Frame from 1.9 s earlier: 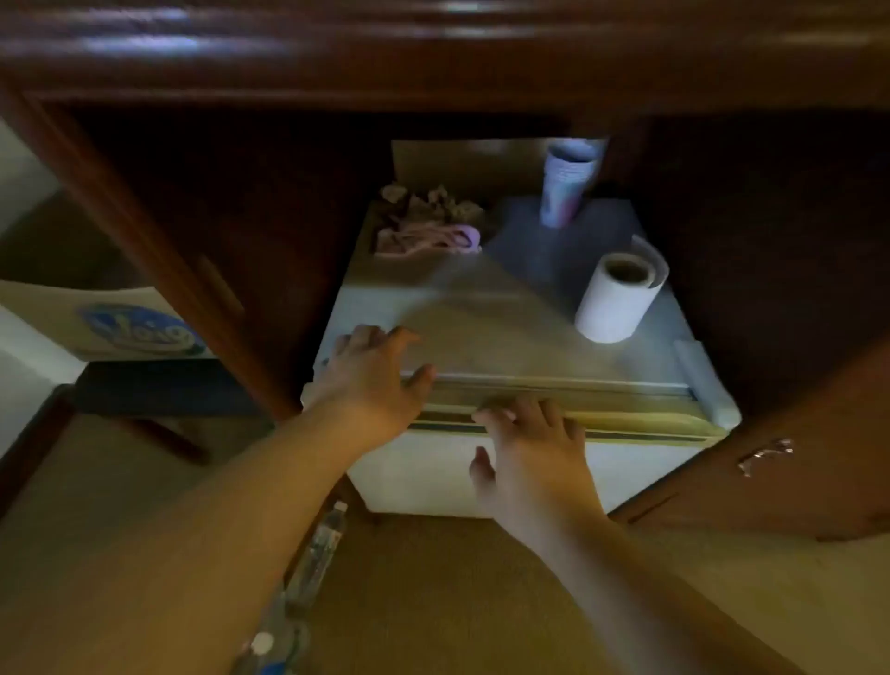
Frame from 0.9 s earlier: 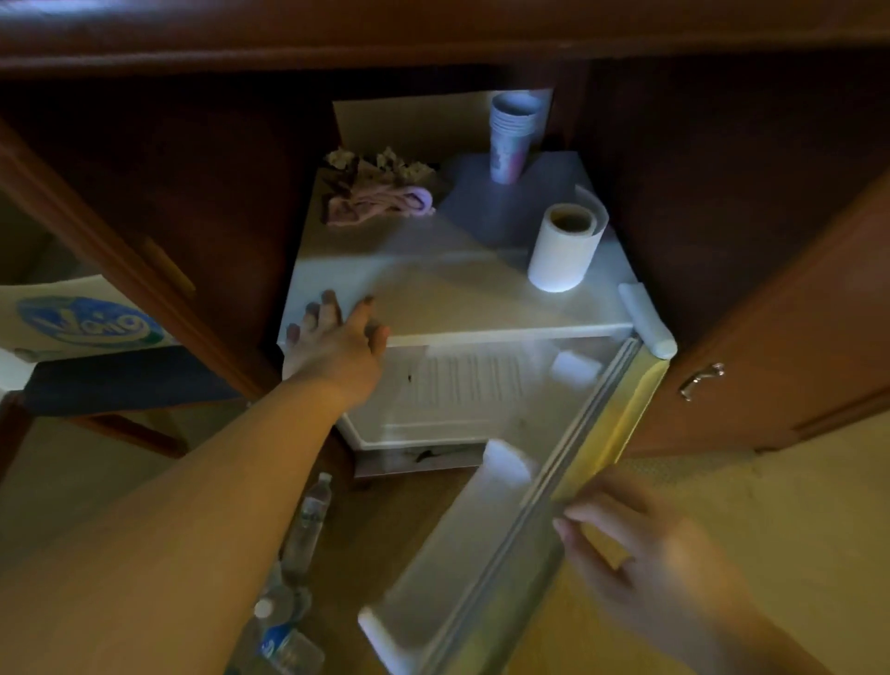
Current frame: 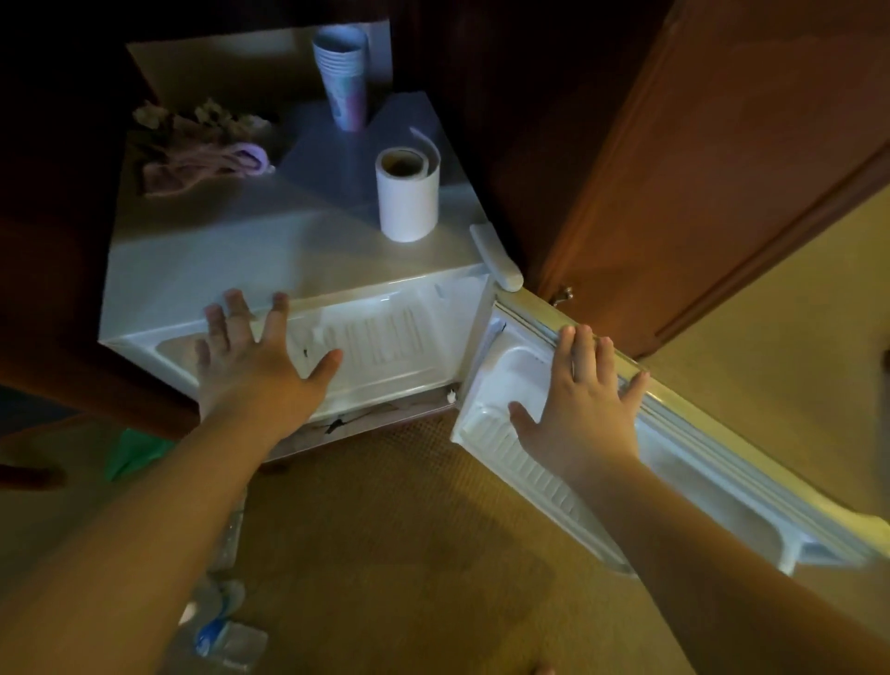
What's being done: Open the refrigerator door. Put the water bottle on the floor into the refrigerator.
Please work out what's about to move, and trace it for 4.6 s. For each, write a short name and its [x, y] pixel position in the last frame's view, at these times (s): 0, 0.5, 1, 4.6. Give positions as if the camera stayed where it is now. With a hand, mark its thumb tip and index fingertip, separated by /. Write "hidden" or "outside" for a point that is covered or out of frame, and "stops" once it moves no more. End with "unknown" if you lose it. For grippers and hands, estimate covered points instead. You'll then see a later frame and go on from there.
white refrigerator door: [654, 452] [654, 431] [459, 377] [459, 377]
water bottle with blue-green label: [211, 601] [211, 601] [211, 601] [401, 296]
water bottle with white, red and green label: hidden hidden outside [317, 368]
left hand: [338, 347]/[274, 287] [336, 356]/[273, 289] [165, 659]/[152, 629] [316, 351]/[311, 345]
right hand: [509, 392]/[573, 323] [524, 398]/[575, 317] [212, 554]/[200, 483] [400, 271]/[404, 278]

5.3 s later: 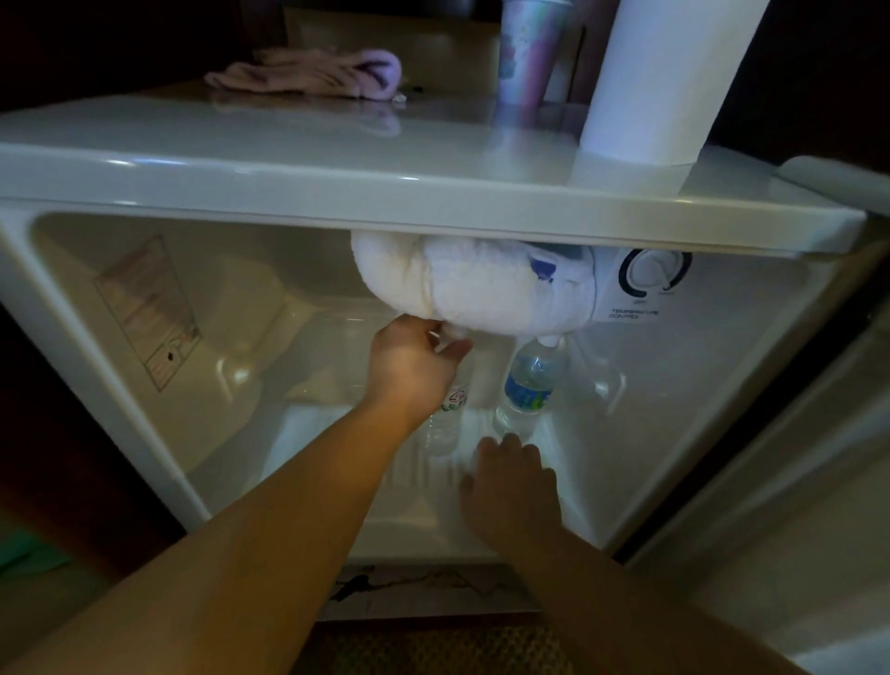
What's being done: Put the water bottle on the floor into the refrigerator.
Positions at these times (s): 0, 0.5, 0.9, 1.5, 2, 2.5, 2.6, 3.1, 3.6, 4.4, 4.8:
water bottle with white, red and green label: [448, 397] [476, 389] [468, 376] stops
water bottle with blue logo label: hidden hidden hidden outside outside outside outside outside [355, 440] [409, 366] [411, 373]
water bottle with blue label: hidden hidden hidden hidden outside outside outside outside [80, 634] [189, 594] [228, 542]
left hand: [467, 338]/[452, 342] [500, 331]/[481, 316] [488, 360]/[448, 325] outside outside outside outside outside [199, 615]/[146, 515] [266, 578]/[225, 493] [292, 532]/[246, 465]
right hand: [466, 469]/[483, 452] [431, 534]/[439, 477] [428, 536]/[440, 477] outside outside outside outside outside [337, 431]/[367, 379] [389, 372]/[415, 339] [396, 390]/[431, 323]

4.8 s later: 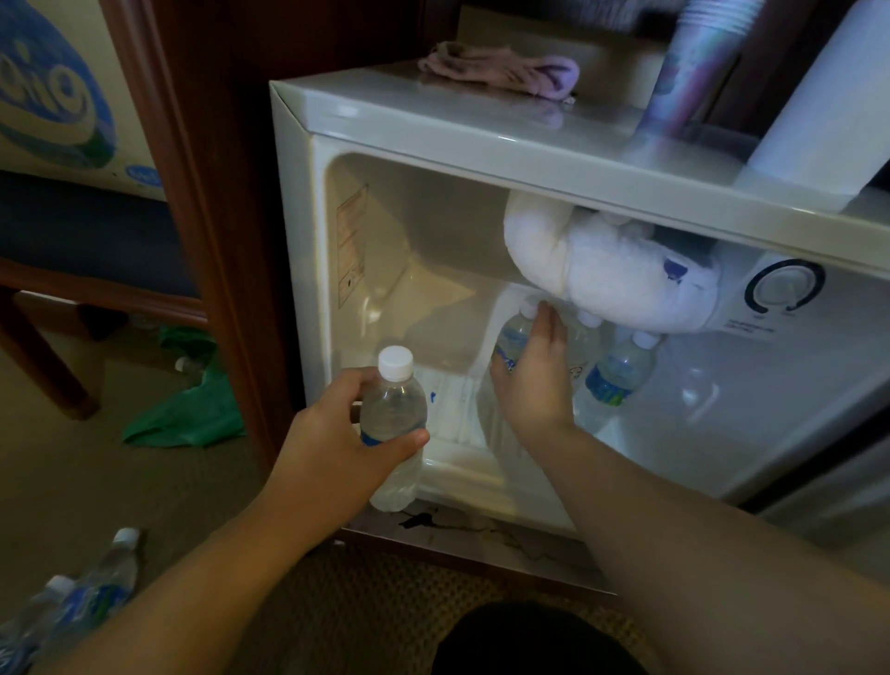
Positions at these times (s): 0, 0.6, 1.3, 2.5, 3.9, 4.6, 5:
water bottle with blue label: [394, 429] [451, 349] [472, 335] hidden hidden [473, 357] [473, 357]
water bottle with dark blue label: [31, 623] [31, 623] [31, 623] [31, 623] outside [271, 508] [424, 396]
water bottle with blue and green label: hidden hidden hidden outside outside outside [322, 435]
left hand: [425, 440]/[394, 381] [475, 353]/[443, 316] [493, 347]/[462, 314] outside outside [132, 582]/[87, 448] [382, 488]/[335, 387]
right hand: [500, 356]/[544, 304] [452, 466]/[459, 422] [451, 469]/[460, 423] [23, 628]/outside outside [237, 478]/[237, 434] [414, 344]/[417, 317]

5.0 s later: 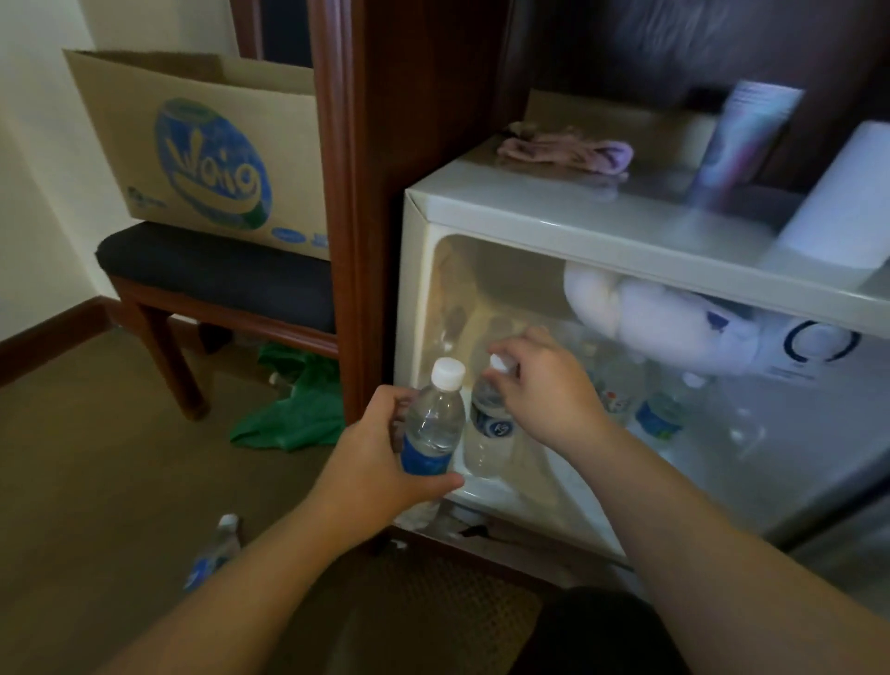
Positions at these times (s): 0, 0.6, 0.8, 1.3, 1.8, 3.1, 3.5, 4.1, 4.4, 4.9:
water bottle with dark blue label: [491, 418] [493, 375] [499, 376] [501, 374] stops
water bottle with blue and green label: [430, 438] [455, 402] [470, 396] [472, 376] [470, 360] stops
water bottle with green and blue label: [211, 560] [211, 560] [211, 560] [211, 560] [211, 560] [211, 560] [211, 560] [211, 560] [211, 560] [203, 579]
water bottle with white and green label: [335, 517] [335, 517] [335, 517] [335, 517] [335, 517] [335, 517] [335, 517] [335, 517] [335, 517] [276, 597]
left hand: [463, 486]/[429, 404] [485, 432]/[446, 379] [493, 424]/[465, 379] [486, 391]/[462, 355] [483, 382]/[456, 366] [474, 411]/[463, 405] [533, 435]/[523, 411] [310, 514]/[304, 534] [71, 601]/[64, 617] [234, 576]/[178, 580]
right hand: [487, 374]/[489, 351] [505, 339]/[507, 333] [505, 339]/[507, 335] [513, 342]/[517, 336] [525, 347]/[520, 330] [517, 335]/[516, 326] [531, 371]/[533, 334] [416, 487]/[407, 481] [275, 562]/[263, 558] [328, 564]/[316, 547]

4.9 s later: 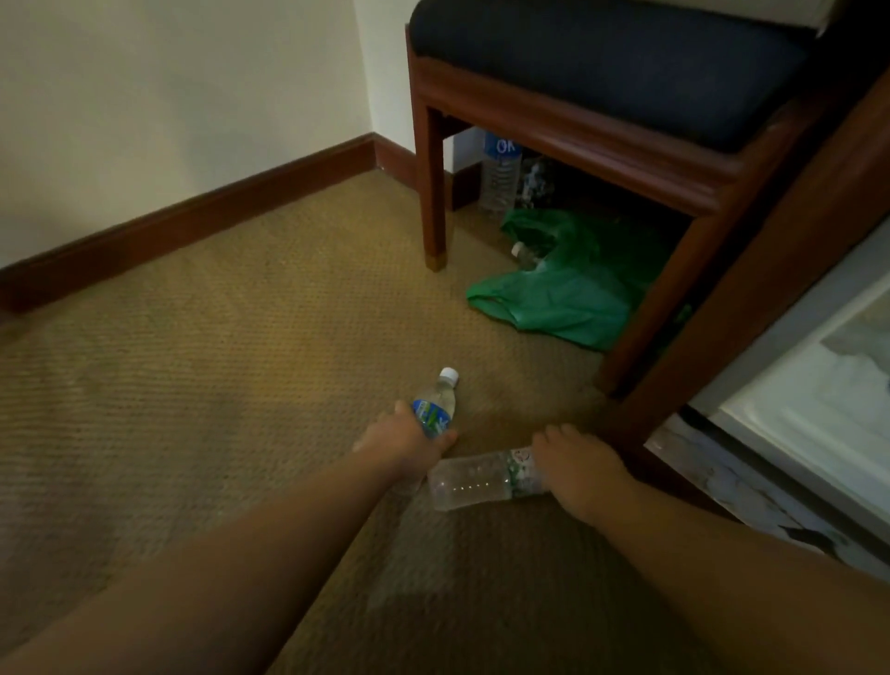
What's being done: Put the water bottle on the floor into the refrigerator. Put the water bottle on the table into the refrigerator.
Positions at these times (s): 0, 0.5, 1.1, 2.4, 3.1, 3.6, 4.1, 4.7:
water bottle with green and blue label: [428, 422] [457, 396] outside outside hidden hidden hidden hidden
water bottle with white and green label: [498, 477] [621, 492] outside outside outside stops
left hand: [460, 434]/[406, 412] [473, 420]/[446, 394] outside outside unknown
right hand: [555, 470]/[541, 445] [594, 486]/[605, 455] outside outside unknown

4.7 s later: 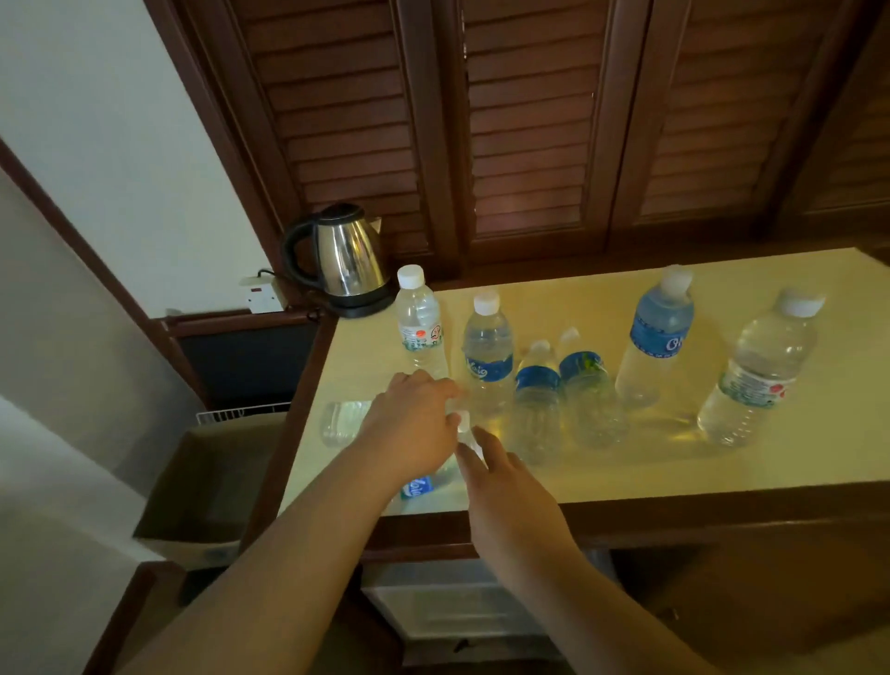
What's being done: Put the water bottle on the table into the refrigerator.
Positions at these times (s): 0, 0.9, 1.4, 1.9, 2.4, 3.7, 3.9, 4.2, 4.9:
clear bottle with plain blue label: [364, 422] [363, 466] outside outside [452, 622] [466, 593] [466, 593] hidden hidden
clear bottle with green and blue label: [420, 482] [414, 568] outside outside [486, 590] [488, 593] [488, 593] hidden hidden
left hand: [459, 409]/[463, 395] [391, 459]/[390, 420] outside outside/[457, 669] [456, 612]/[449, 600] [471, 610]/[462, 587] [459, 661]/[449, 630] outside/[424, 648] [394, 359]/[377, 317]
right hand: [480, 501]/[455, 430] [469, 604]/[472, 569] outside [509, 664]/[509, 652] [489, 580]/[489, 572] [492, 615]/[491, 581] [496, 665]/[494, 624] outside/[516, 626] [487, 370]/[499, 307]

